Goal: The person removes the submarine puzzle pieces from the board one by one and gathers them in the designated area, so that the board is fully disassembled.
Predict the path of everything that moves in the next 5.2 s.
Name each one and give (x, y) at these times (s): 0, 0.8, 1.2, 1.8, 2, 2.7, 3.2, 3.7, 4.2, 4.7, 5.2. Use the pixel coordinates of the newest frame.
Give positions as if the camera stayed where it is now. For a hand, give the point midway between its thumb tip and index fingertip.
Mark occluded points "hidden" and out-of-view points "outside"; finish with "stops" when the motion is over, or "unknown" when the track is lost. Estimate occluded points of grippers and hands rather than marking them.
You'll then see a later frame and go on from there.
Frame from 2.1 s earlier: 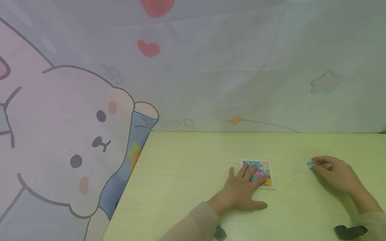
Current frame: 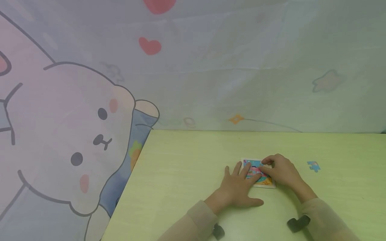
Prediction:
blue edge puzzle piece with black mark: (256, 163) (256, 163) (256, 163) (257, 164) (257, 163) (259, 163) (262, 163) (282, 164) (301, 165) stops
right hand: (254, 164) (255, 164) (254, 162) (253, 163) (253, 162) (256, 160) (260, 159) (279, 159) (295, 159) (297, 159) (297, 157)

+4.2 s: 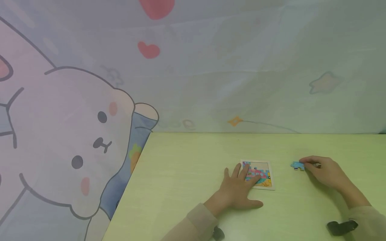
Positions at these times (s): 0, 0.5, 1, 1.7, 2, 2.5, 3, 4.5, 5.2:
right hand: (293, 159) (294, 159) (295, 157) (279, 158) (267, 161) (250, 163) (246, 165) (244, 162) (244, 161)

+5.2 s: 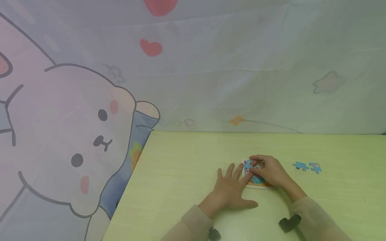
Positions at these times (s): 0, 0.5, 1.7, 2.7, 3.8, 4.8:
blue corner puzzle piece with purple spot: (249, 165) (249, 165) (278, 164) (286, 165) hidden hidden
right hand: (245, 161) (245, 161) (273, 161) (281, 162) (262, 170) (263, 172)

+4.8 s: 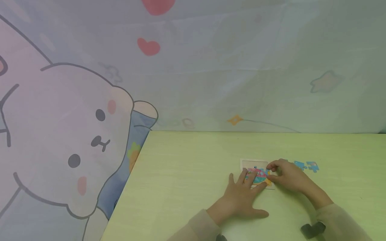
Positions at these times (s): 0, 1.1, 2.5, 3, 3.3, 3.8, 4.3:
pink and blue puzzle piece with yellow corner: (264, 173) (269, 171) (317, 178) stops
right hand: (261, 170) (266, 165) (310, 170) (309, 171) (304, 168) (287, 168) (267, 165)

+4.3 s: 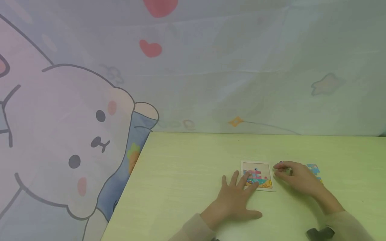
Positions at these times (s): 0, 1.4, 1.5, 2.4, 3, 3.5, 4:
pink submarine puzzle piece: (256, 174) (255, 174) (255, 174) (255, 174) (263, 172) (283, 174) (298, 177)
right hand: (268, 167) (251, 170) (251, 170) (251, 167) (257, 164) (276, 165) (290, 169)

